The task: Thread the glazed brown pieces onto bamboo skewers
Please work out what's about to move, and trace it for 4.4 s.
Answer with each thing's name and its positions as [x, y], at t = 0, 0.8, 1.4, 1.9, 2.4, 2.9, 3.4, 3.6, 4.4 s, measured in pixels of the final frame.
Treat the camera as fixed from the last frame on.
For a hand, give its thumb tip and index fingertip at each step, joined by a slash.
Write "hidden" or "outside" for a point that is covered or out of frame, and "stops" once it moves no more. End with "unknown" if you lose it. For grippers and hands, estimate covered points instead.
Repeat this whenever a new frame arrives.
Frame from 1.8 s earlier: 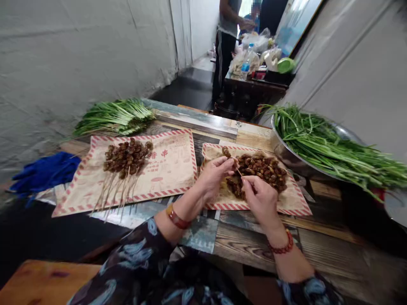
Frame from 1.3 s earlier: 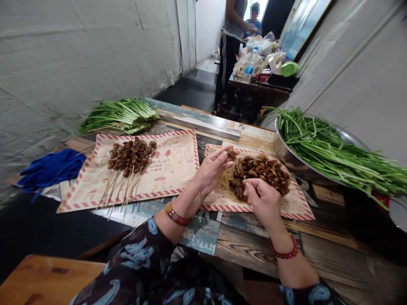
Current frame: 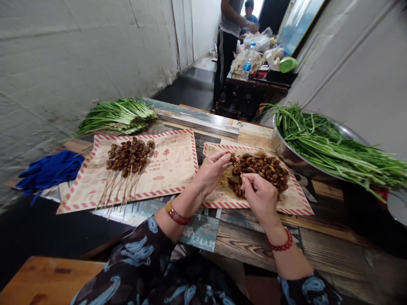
bamboo skewer with glazed brown pieces: [238, 168] [242, 168] [244, 171] [256, 164] [255, 166] [248, 171] [249, 170] [248, 170] [244, 171]
glazed brown piece: hidden hidden hidden hidden [237, 158] [232, 152] [233, 154] [232, 154] [227, 152]
left hand: [232, 155]/[233, 154] [242, 162]/[243, 159] [239, 158]/[240, 161] [235, 183]/[241, 182] [237, 164]/[234, 159] [233, 157]/[232, 154] [233, 154]/[233, 155] [233, 158]/[232, 152] [229, 154]/[230, 149]
right hand: [245, 178]/[240, 179] [246, 177]/[243, 179] [248, 178]/[245, 181] [261, 173]/[258, 176] [261, 175]/[257, 176] [256, 179]/[251, 181] [256, 178]/[252, 180] [255, 179]/[251, 181] [252, 180]/[248, 183]

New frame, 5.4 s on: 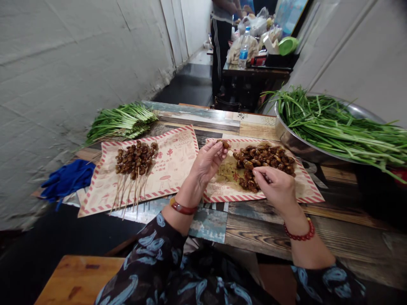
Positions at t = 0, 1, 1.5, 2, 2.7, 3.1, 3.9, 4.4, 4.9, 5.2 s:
bamboo skewer with glazed brown pieces: [249, 166] [245, 165] [243, 164] [243, 164] [241, 164] [244, 159] [239, 160] [239, 158] [237, 162] [238, 162]
glazed brown piece: [226, 146] [230, 151] [228, 149] [228, 150] [228, 149] [231, 141] [224, 138] [227, 136] [224, 140] [226, 139]
left hand: [225, 143]/[224, 144] [231, 150]/[233, 148] [228, 146]/[229, 143] [229, 146]/[230, 145] [231, 146]/[232, 144] [234, 147]/[234, 139] [241, 154]/[242, 151] [244, 156]/[247, 153] [233, 147]/[234, 147] [236, 152]/[239, 151]
right hand: [257, 173]/[251, 174] [252, 173]/[250, 178] [252, 174]/[250, 175] [255, 173]/[252, 177] [252, 172]/[247, 177] [253, 169]/[248, 172] [248, 171]/[245, 174] [247, 171]/[244, 175] [243, 173]/[241, 177] [243, 172]/[241, 176]

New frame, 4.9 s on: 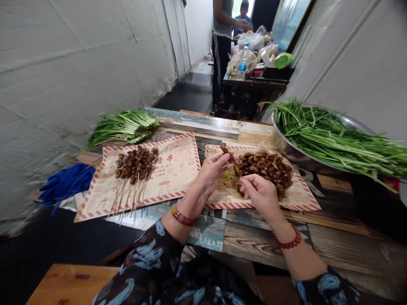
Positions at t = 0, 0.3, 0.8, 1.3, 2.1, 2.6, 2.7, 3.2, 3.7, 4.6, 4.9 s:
left hand: [232, 155]/[233, 154] [236, 159]/[238, 158] [223, 149]/[226, 150] [227, 151]/[228, 154] [238, 161]/[241, 164] [232, 154]/[231, 155] [232, 153]/[229, 154] [231, 155]/[231, 151] [233, 157]/[234, 154] [232, 155]/[233, 154] [215, 146]/[222, 142]

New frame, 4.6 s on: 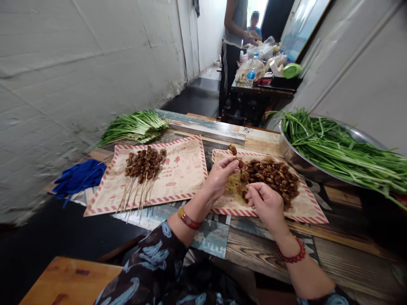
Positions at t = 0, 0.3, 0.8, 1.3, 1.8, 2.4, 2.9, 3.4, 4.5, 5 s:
bamboo skewer with glazed brown pieces: [243, 173] [239, 171] [239, 171] [239, 175] [239, 175] [245, 171] [247, 166] [144, 173] hidden hidden
glazed brown piece: [232, 149] [229, 152] [228, 152] [228, 154] [230, 156] [236, 149] [234, 141] [127, 157] hidden hidden
left hand: [240, 161]/[241, 160] [225, 151]/[230, 147] [224, 152]/[230, 148] [228, 152]/[231, 152] [229, 154]/[231, 155] [251, 176]/[249, 163] [231, 158]/[239, 160] [224, 169]/[227, 160] [232, 157]/[235, 160] [239, 155]/[240, 155]
right hand: [249, 187]/[246, 189] [248, 189]/[246, 190] [248, 189]/[246, 191] [247, 190]/[244, 192] [245, 190]/[243, 192] [251, 185]/[247, 188] [253, 189]/[254, 188] [145, 192]/[159, 194] [228, 163]/[231, 164] [326, 212]/[318, 211]

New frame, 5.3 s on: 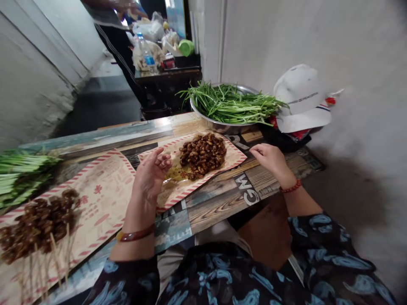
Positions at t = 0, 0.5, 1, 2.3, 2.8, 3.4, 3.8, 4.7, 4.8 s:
thin bamboo skewer: hidden hidden hidden hidden hidden hidden [229, 182] [191, 173] [196, 173]
left hand: [161, 152]/[163, 150] [160, 153]/[163, 151] [164, 154]/[167, 150] [230, 180]/[228, 178] [233, 179]/[232, 174] [234, 181]/[231, 179] [215, 183]/[215, 183] [154, 184]/[157, 187] [160, 183]/[162, 186]
right hand: [253, 151]/[250, 153] [248, 155]/[239, 155] [235, 177]/[232, 175] [233, 178]/[224, 174] [236, 178]/[228, 166] [239, 181]/[230, 169] [245, 178]/[237, 168] [259, 174]/[251, 168] [255, 168]/[246, 160]

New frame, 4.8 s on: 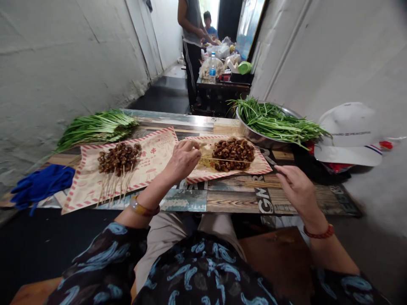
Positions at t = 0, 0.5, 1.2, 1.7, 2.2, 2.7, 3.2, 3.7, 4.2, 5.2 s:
thin bamboo skewer: [228, 160] [232, 145] [236, 145] [239, 145] [224, 152] [222, 154] [222, 155] [222, 155] [222, 154] [218, 155]
glazed brown piece: hidden hidden hidden [216, 142] [208, 144] [208, 144] [209, 145] stops
left hand: [200, 156]/[200, 160] [213, 143]/[214, 139] [225, 150]/[225, 150] [217, 142]/[215, 141] [208, 145]/[208, 140] [209, 146]/[207, 142] [210, 147]/[209, 142] [211, 149]/[210, 144] [211, 146]/[212, 142] [210, 146]/[213, 147]
right hand: [279, 176]/[273, 166] [246, 148]/[239, 145] [252, 142]/[247, 142] [243, 147]/[238, 146] [230, 158]/[223, 156] [231, 161]/[222, 155] [231, 162]/[221, 156] [230, 161]/[221, 156] [229, 161]/[220, 154] [226, 164]/[217, 155]

